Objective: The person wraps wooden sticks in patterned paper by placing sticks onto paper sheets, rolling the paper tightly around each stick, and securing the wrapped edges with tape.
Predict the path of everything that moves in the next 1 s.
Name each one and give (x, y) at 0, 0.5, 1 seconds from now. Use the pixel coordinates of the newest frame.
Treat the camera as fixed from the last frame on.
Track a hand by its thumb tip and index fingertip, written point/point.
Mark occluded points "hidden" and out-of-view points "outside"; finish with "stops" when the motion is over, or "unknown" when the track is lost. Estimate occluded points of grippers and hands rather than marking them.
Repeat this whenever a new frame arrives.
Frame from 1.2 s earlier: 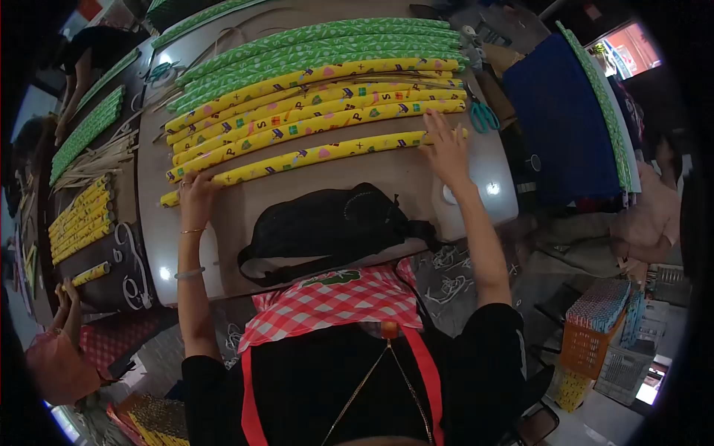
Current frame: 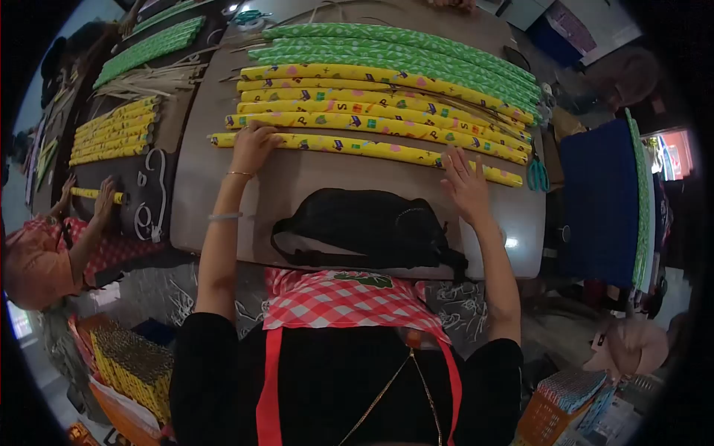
yellow patterned paper-wrapped stick: (366, 147) (349, 146) (332, 144)
right hand: (443, 179)/(445, 151) (382, 161)/(357, 150) (347, 157)/(322, 144)

